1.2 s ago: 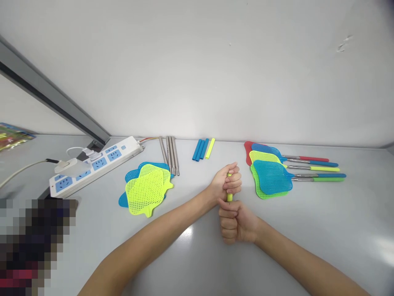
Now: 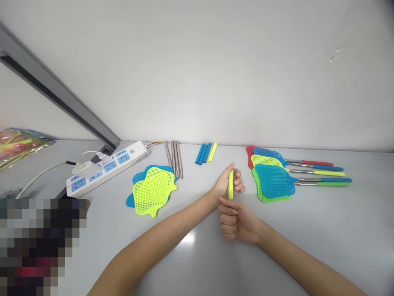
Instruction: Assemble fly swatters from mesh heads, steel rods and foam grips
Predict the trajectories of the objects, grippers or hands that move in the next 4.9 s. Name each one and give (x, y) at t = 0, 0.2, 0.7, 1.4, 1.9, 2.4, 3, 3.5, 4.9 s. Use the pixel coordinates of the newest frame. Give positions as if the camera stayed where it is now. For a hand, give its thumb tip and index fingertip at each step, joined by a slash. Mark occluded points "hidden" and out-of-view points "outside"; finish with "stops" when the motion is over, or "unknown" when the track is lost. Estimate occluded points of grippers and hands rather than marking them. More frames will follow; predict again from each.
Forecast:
yellow mesh swatter head: (154, 190) (154, 190) (154, 190) (154, 190) (154, 190) (154, 190) (153, 191) (155, 192) (161, 202)
left hand: (233, 162)/(237, 176) (233, 162)/(238, 176) (229, 163)/(236, 177) (224, 173)/(228, 184) (211, 187)/(214, 196) (178, 182)/(176, 176) (166, 187)/(161, 171) (165, 183)/(158, 170) (174, 181)/(171, 176)
right hand: (221, 199)/(236, 214) (221, 199)/(235, 214) (221, 202)/(234, 216) (219, 209)/(233, 218) (220, 203)/(231, 216) stops

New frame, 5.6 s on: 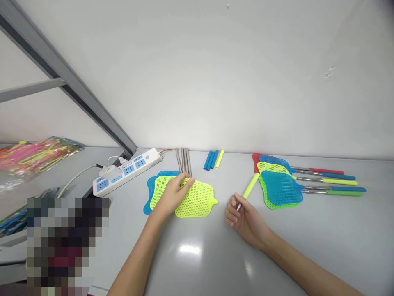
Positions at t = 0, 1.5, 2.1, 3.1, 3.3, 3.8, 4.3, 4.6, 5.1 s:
steel rod with yellow foam grip: (244, 198) (242, 192) (236, 201) (230, 204) (230, 204) (230, 204) (232, 201) (244, 209) (253, 207)
left hand: (194, 179)/(193, 185) (197, 181)/(197, 185) (199, 182)/(201, 181) (213, 197)/(214, 184) (214, 196)/(214, 184) (230, 211)/(232, 198) (238, 224)/(238, 194) (239, 224)/(246, 200) (216, 206)/(213, 185)
right hand: (237, 195)/(236, 207) (242, 192)/(234, 195) (234, 200)/(248, 213) (248, 185)/(241, 178) (248, 185)/(242, 178) (237, 196)/(230, 190) (241, 190)/(233, 185) (241, 191)/(237, 185) (248, 185)/(241, 184)

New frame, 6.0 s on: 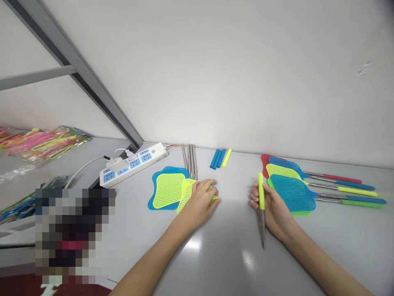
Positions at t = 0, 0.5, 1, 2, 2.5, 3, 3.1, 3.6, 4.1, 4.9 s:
steel rod with yellow foam grip: (262, 210) (257, 202) (258, 193) (256, 198) (255, 199) (251, 201) (251, 201) (250, 199) (251, 199) (253, 197)
yellow mesh swatter head: (196, 199) (202, 204) (200, 210) (201, 213) (202, 212) (199, 210) (199, 210) (200, 214) (200, 215) (203, 210)
left hand: (219, 200)/(218, 201) (225, 201)/(223, 202) (224, 200)/(222, 201) (229, 209)/(223, 206) (231, 211)/(223, 208) (232, 214)/(224, 211) (231, 214)/(224, 211) (228, 208)/(229, 206) (229, 207)/(232, 205) (222, 194)/(223, 189)
right hand: (265, 185)/(257, 186) (269, 184)/(265, 191) (278, 185)/(273, 193) (273, 185)/(272, 196) (271, 185)/(267, 195) (267, 186)/(262, 196) (267, 187)/(262, 196) (266, 186)/(260, 194) (265, 185)/(260, 194) (269, 185)/(264, 193)

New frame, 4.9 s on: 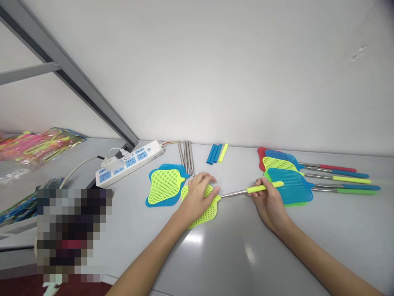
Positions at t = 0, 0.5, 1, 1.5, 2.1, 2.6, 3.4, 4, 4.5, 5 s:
steel rod with yellow foam grip: (249, 190) (251, 190) (253, 188) (264, 188) (270, 195) (277, 197) (276, 200) stops
yellow mesh swatter head: (199, 205) (201, 203) (201, 197) (206, 197) (215, 207) (225, 216) (225, 219) stops
left hand: (218, 189)/(219, 184) (209, 181)/(208, 174) (204, 177)/(201, 172) (200, 173)/(206, 171) (212, 184)/(220, 187) (220, 193)/(227, 196) (219, 194)/(224, 200) (222, 196)/(223, 201) (222, 194)/(225, 201) (221, 195)/(227, 201)
right hand: (264, 178)/(260, 186) (267, 177)/(264, 183) (267, 178)/(265, 183) (282, 176)/(279, 180) (275, 181)/(282, 197) (280, 183)/(288, 199) (277, 187)/(284, 203) stops

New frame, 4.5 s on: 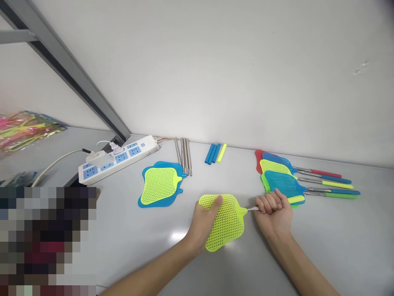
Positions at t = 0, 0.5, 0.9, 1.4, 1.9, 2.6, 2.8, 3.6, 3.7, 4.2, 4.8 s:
yellow mesh swatter head: (222, 221) (224, 222) (223, 219) (221, 214) stops

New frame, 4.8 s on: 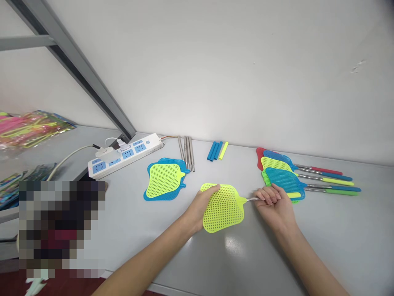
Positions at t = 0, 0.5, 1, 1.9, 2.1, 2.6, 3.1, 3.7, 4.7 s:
steel rod with yellow foam grip: (273, 197) (273, 197) (272, 198) (273, 197) (273, 198) (273, 197) (276, 195) (295, 193) (262, 206)
yellow mesh swatter head: (222, 207) (222, 208) (222, 207) (222, 207) (222, 207) (222, 206) (224, 205) (240, 199) (206, 206)
left hand: (220, 186)/(224, 191) (220, 186)/(224, 192) (220, 186)/(224, 192) (219, 186)/(224, 192) (219, 186)/(224, 192) (219, 186)/(223, 191) (222, 185)/(226, 191) (225, 186)/(228, 180) (234, 205)/(236, 209)
right hand: (270, 185)/(279, 199) (271, 186)/(279, 199) (271, 187)/(279, 199) (272, 185)/(280, 199) (271, 186)/(279, 199) (270, 185)/(278, 198) (275, 183)/(284, 196) (294, 182)/(302, 194) (259, 189)/(259, 203)

